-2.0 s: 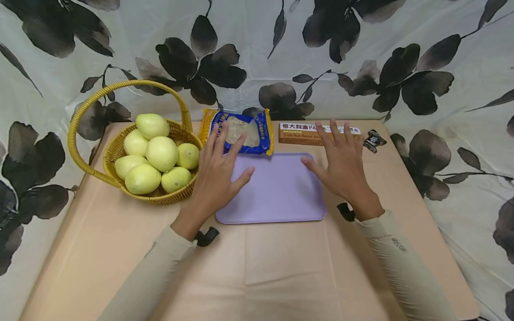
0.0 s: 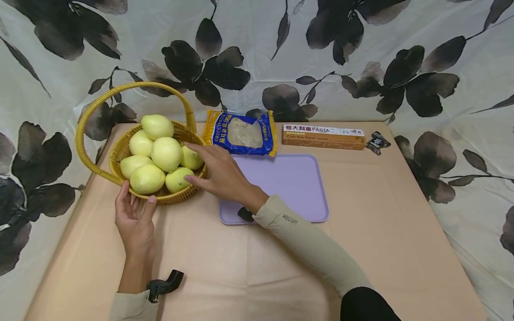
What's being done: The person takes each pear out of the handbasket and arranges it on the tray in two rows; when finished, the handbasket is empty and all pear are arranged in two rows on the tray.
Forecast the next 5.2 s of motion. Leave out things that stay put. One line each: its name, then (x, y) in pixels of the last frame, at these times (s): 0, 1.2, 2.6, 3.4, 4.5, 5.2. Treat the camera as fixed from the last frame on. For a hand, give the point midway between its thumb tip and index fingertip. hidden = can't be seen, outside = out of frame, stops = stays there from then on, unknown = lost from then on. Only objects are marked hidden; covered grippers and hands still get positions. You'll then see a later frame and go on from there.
pale yellow-green pear: (166, 153) (166, 153) (225, 153) (231, 163) hidden (230, 160)
right hand: (181, 161) (158, 150) (221, 152) (228, 161) (200, 153) (179, 152)

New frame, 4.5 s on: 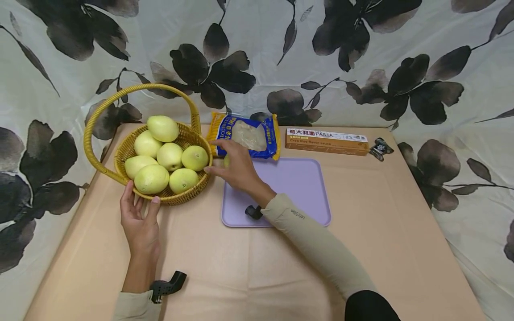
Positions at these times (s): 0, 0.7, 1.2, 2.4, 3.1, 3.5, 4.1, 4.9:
pale yellow-green pear: (194, 158) (193, 158) (192, 158) (212, 159) (243, 158) (263, 162) stops
right hand: (205, 155) (184, 153) (183, 153) (207, 160) (239, 157) (260, 160) (258, 163) (251, 156)

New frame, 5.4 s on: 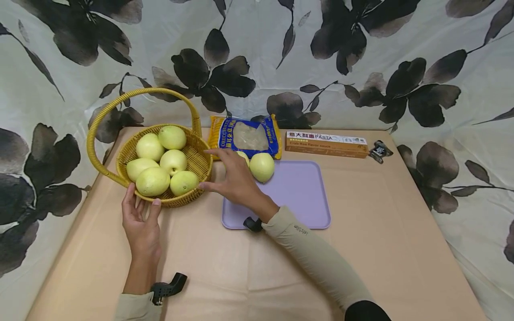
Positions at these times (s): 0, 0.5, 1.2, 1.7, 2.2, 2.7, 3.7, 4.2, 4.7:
pale yellow-green pear: (153, 182) (153, 182) (151, 182) (156, 179) (201, 168) (249, 164) (288, 166) stops
right hand: (199, 169) (155, 178) (141, 181) (146, 178) (195, 167) (246, 162) (286, 165) stops

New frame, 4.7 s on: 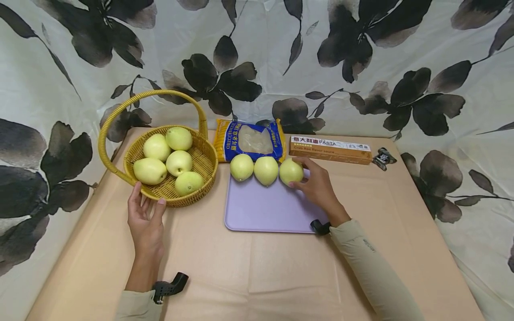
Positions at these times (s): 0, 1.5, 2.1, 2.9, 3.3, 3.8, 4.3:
pale yellow-green pear: (189, 184) (189, 184) (189, 184) (187, 182) (189, 178) (198, 176) (224, 173)
right hand: (290, 172) (230, 161) (186, 177) (178, 178) (180, 173) (190, 175) (219, 172)

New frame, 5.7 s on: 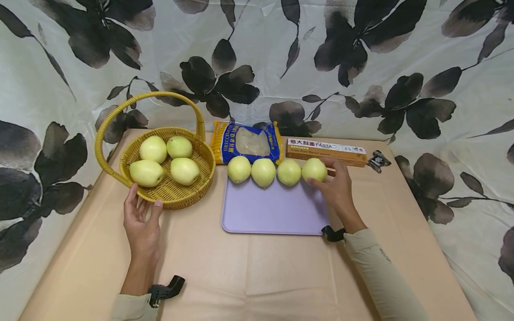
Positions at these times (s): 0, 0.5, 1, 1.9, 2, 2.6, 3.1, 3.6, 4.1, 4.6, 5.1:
pale yellow-green pear: (185, 171) (185, 171) (185, 171) (185, 171) (185, 171) (185, 171) (181, 170) (180, 173) (199, 172) (230, 187) (235, 196)
right hand: (314, 170) (313, 174) (312, 172) (237, 160) (225, 162) (179, 170) (173, 171) (173, 173) (192, 171) (224, 187) (230, 195)

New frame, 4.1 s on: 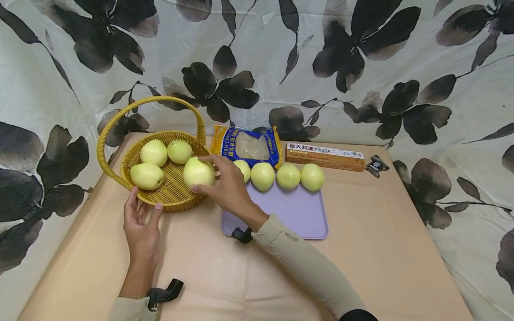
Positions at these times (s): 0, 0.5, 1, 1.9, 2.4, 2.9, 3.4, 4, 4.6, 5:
pale yellow-green pear: (199, 174) (229, 189) (234, 198) stops
pale yellow-green pear: (147, 176) (147, 176) (147, 176) (147, 176) (147, 176) (148, 176) (147, 176) (156, 183) (188, 177) (223, 182)
right hand: (192, 174) (223, 189) (229, 198) (196, 183) (157, 175) (143, 171) (138, 176) (148, 181) (183, 175) (220, 181)

